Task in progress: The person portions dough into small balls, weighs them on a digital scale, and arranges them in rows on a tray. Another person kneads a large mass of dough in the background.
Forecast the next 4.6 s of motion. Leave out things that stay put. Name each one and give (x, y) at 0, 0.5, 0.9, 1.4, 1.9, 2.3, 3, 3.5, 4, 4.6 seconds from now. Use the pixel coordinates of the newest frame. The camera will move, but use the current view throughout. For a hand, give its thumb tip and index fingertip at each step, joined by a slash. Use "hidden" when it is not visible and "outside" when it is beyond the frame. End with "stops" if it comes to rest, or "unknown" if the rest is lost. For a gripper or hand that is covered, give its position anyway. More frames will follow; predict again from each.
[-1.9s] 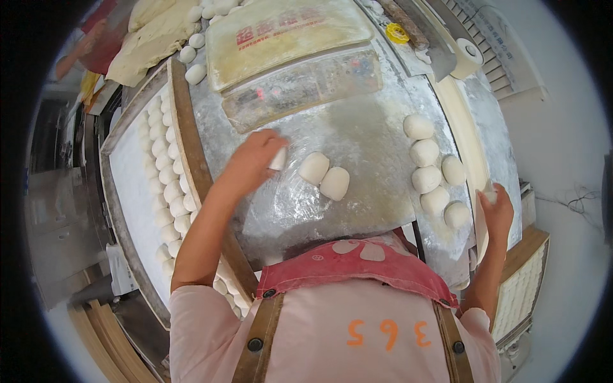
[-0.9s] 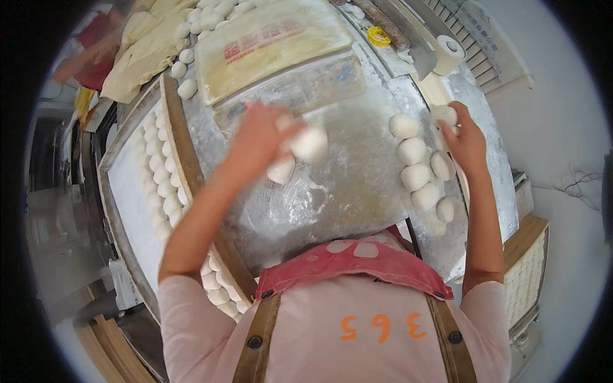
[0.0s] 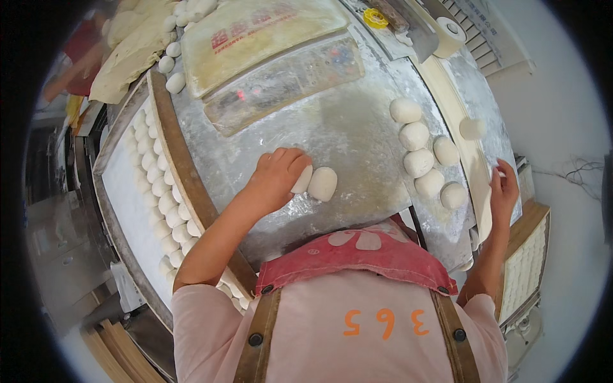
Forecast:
white dough ball: (279, 165) (280, 172) (272, 169) (272, 169) (278, 171) (276, 169) (276, 169) (298, 170) (299, 140) (305, 152)
white dough ball: (472, 128) (487, 181) (475, 134) (413, 157) (321, 192) (323, 189) (323, 189) (329, 189) (327, 163) hidden
white dough ball: hidden hidden (444, 72) (458, 104) (298, 182) (302, 187) hidden hidden hidden hidden
white dough ball: hidden hidden hidden hidden (458, 98) (458, 98) (489, 190) (477, 142) (440, 162) (382, 194)
white dough ball: hidden hidden hidden hidden hidden hidden hidden (456, 94) (469, 124) (364, 175)
left hand: (292, 190)/(311, 160) (279, 194)/(287, 151) (311, 197)/(333, 169) (233, 98)/(227, 65) (278, 180)/(281, 155) (295, 203)/(313, 166) (263, 165)/(268, 129) (317, 207)/(339, 184) (311, 180)/(334, 159) (268, 12)/outside
right hand: (489, 172)/(495, 160) (481, 177)/(493, 171) (469, 131)/(479, 115) (456, 111)/(461, 93) (320, 171)/(302, 156) (495, 174)/(505, 161) (483, 183)/(490, 185) (469, 143)/(486, 114) (463, 128)/(471, 114) (459, 186)/(473, 169)

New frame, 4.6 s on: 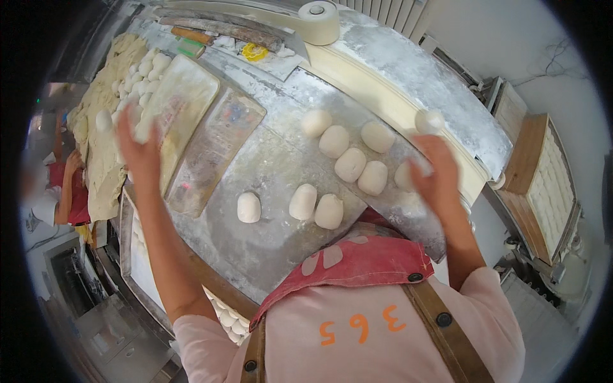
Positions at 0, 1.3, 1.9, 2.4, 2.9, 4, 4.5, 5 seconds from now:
white dough ball: (249, 207) (249, 207) (237, 206) (237, 202) (237, 197) (250, 202) (261, 183) (244, 194)
white dough ball: (303, 202) (303, 202) (303, 202) (303, 202) (303, 202) (303, 202) (303, 202) (286, 203)
white dough ball: (429, 122) (418, 119) (280, 213) (282, 207) (282, 207) (286, 208) (292, 196) (272, 200)
white dough ball: hidden (405, 106) (257, 210) (262, 208) hidden hidden hidden hidden
white dough ball: (316, 123) (146, 97) hidden hidden hidden hidden hidden hidden
white dough ball: hidden hidden (333, 58) (333, 58) (450, 145) (299, 162) stops
white dough ball: hidden hidden hidden hidden (386, 77) (285, 143) stops
white dough ball: hidden hidden hidden hidden hidden (326, 58) (326, 58) (430, 135)
left hand: (160, 120)/(141, 101) (144, 122)/(131, 97) (246, 218)/(241, 191) (266, 221)/(262, 188) (276, 224)/(279, 185) (285, 224)/(287, 188) (293, 212)/(304, 179) (287, 216)/(287, 188)
right hand: (408, 164)/(413, 139) (410, 119)/(408, 92) (269, 200)/(253, 189) (460, 141)/(469, 120) (448, 139)/(460, 126) (304, 144)/(293, 121) (458, 152)/(470, 127) (430, 132)/(442, 120)

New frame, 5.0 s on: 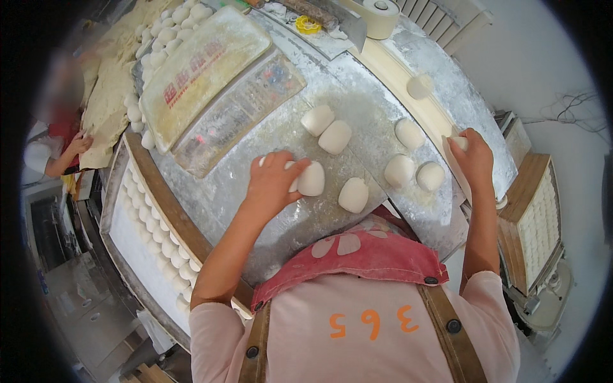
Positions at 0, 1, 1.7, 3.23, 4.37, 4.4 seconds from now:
white dough ball: (263, 162) (247, 164) (249, 166) hidden hidden hidden
white dough ball: (458, 144) (314, 193) (319, 189) (306, 181) (164, 272) (164, 271)
white dough ball: (420, 86) (292, 185) (295, 183) (289, 187) hidden hidden
white dough ball: hidden (395, 60) (471, 153) (397, 123) (331, 184) (331, 184)
white dough ball: hidden hidden hidden (384, 105) (311, 170) (311, 170)
left hand: (300, 194)/(308, 165) (270, 194)/(282, 166) (286, 199)/(291, 164) (301, 199)/(299, 164) (167, 272)/(155, 281) (170, 270)/(157, 279)
right hand: (451, 142)/(463, 135) (310, 179)/(293, 165) (468, 165)/(484, 146) (386, 120)/(386, 90) (470, 142)/(478, 137) (470, 142)/(478, 139)

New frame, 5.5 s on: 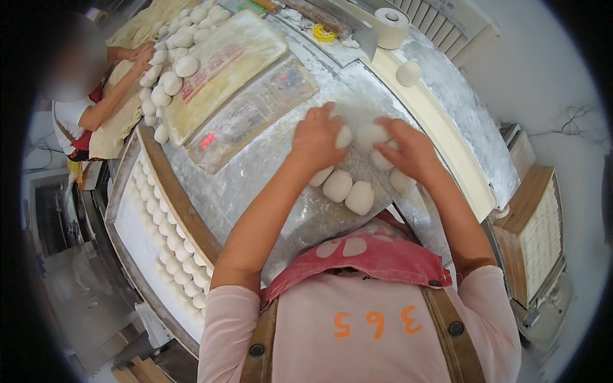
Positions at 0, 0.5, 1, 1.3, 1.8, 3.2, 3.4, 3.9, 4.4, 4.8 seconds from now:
white dough ball: (360, 197) (360, 197) (360, 197) (360, 197) (363, 202) (295, 173) (281, 159) (203, 106) (211, 90) (207, 91)
white dough ball: (342, 136) (271, 164) (270, 165) (270, 165) (270, 165) (276, 168) (264, 165) (201, 127) (195, 116) (191, 107)
white dough ball: hidden (255, 153) (251, 156) (251, 156) (251, 156) (253, 158) (241, 153) (212, 140) (191, 127) (176, 117)
white dough ball: (337, 185) (337, 185) (332, 188) (156, 52) hidden hidden hidden hidden hidden hidden
white dough ball: (320, 175) (320, 175) (232, 105) (176, 64) hidden hidden hidden hidden hidden hidden
white dough ball: (408, 74) (408, 74) (476, 169) (470, 166) (447, 130) (352, 198) stops
white dough ball: hidden hidden hidden (398, 66) (440, 115) (329, 187) stops
white dough ball: hidden hidden hidden hidden hidden (474, 161) (471, 159) (441, 119) (395, 114) (315, 168)
white dough ball: hidden hidden hidden hidden hidden hidden hidden (431, 106) (376, 99) (297, 154)
left hand: (340, 150)/(339, 122) (283, 178)/(271, 144) (318, 201)/(335, 175) (204, 86)/(174, 72) (350, 211)/(371, 191) (284, 188)/(290, 157) (276, 176)/(271, 145) (207, 123)/(195, 103) (209, 107)/(192, 81) (262, 169)/(258, 145)
right hand: (385, 142)/(384, 117) (474, 163)/(485, 147) (468, 167)/(482, 164) (462, 163)/(474, 163) (441, 128)/(447, 100) (467, 164)/(481, 149) (463, 157)/(476, 152) (434, 119)/(440, 96) (385, 113)/(386, 88) (346, 150)/(337, 130)

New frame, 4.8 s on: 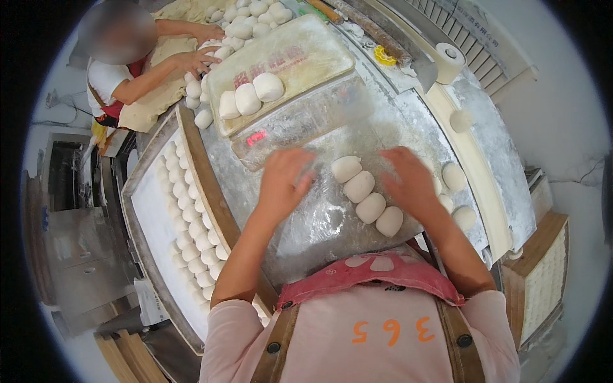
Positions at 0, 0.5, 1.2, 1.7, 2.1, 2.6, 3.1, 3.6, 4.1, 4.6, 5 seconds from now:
white dough ball: (389, 221) (389, 221) (389, 221) (389, 221) (389, 221) (389, 221) (392, 223) (240, 4) hidden hidden hidden
white dough ball: (359, 186) (360, 194) (352, 192) (356, 196) (357, 200) (364, 192) (366, 198) stops
white dough ball: (347, 169) (351, 160) (336, 178) (336, 175) (336, 172) (338, 175) (336, 181) stops
white dough ball: (461, 121) (461, 121) (500, 206) (439, 183) (382, 166) (383, 165) (383, 165) (383, 165) (383, 164) (315, 164) (321, 169)
white dough ball: hidden hidden (475, 146) (465, 141) (368, 145) (369, 145) (369, 145) (369, 145) (344, 146) (319, 147) (301, 148)
white dough ball: hidden hidden hidden hidden (457, 113) (457, 113) (496, 203) (495, 206) (485, 199) (409, 224) (409, 224)
white dough ball: hidden hidden hidden hidden hidden hidden (462, 125) (491, 188) (476, 176) (399, 204) (399, 204)
left hand: (309, 177)/(311, 152) (353, 199)/(380, 185) (324, 189)/(340, 150) (336, 205)/(363, 180) (346, 212)/(367, 186) (350, 220)/(379, 194) (376, 230)/(402, 213) (260, 43)/(250, 9) (379, 179)/(383, 150) (311, 168)/(310, 147) (303, 183)/(331, 154)
right hand: (392, 174)/(387, 154) (497, 220)/(513, 204) (495, 201)/(503, 196) (464, 151)/(470, 131) (388, 152)/(386, 133) (502, 216)/(515, 203) (489, 198)/(499, 198) (488, 199)/(501, 181) (469, 192)/(481, 169) (458, 207)/(465, 187) (499, 229)/(515, 215)

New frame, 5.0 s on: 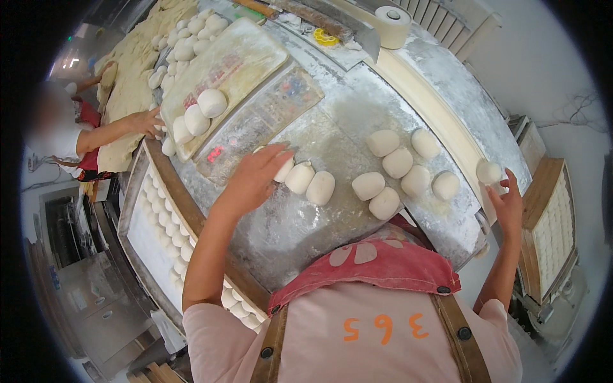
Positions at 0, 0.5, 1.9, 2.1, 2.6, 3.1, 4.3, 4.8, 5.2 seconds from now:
white dough ball: (212, 102) (212, 102) (212, 102) (212, 102) (212, 102) (212, 102) (181, 104) (116, 184) (145, 212)
white dough ball: (197, 119) (197, 119) (197, 119) (197, 119) (197, 119) (197, 119) (181, 116) (130, 192) hidden
white dough ball: (300, 177) (304, 190) (140, 231) (141, 241) (159, 242) hidden hidden hidden hidden
white dough ball: (283, 168) (287, 187) (159, 234) (155, 247) hidden hidden hidden hidden hidden
white dough ball: (260, 151) (261, 174) (175, 236) (166, 252) hidden hidden hidden hidden hidden
white dough ball: (488, 171) (486, 168) (300, 188) stops
white dough ball: hidden hidden hidden (486, 143) (488, 157) (448, 117) (343, 143) stops
white dough ball: hidden hidden hidden hidden hidden (436, 103) (320, 128) stops
white dough ball: hidden hidden hidden hidden hidden hidden (482, 142) (472, 121) (455, 106)
left hand: (271, 185)/(289, 151) (289, 207)/(300, 172) (146, 233)/(148, 226) (144, 240)/(143, 244) (165, 243)/(156, 250) (165, 168)/(144, 162) (200, 107)/(184, 94) (121, 186)/(122, 187) (152, 211)/(144, 218)
right hand: (490, 188)/(505, 171) (479, 164)/(490, 156) (415, 128)/(412, 101) (498, 155)/(512, 134) (482, 152)/(491, 147) (443, 115)/(446, 86) (480, 150)/(493, 130) (469, 127)/(476, 109) (453, 110)/(456, 70)

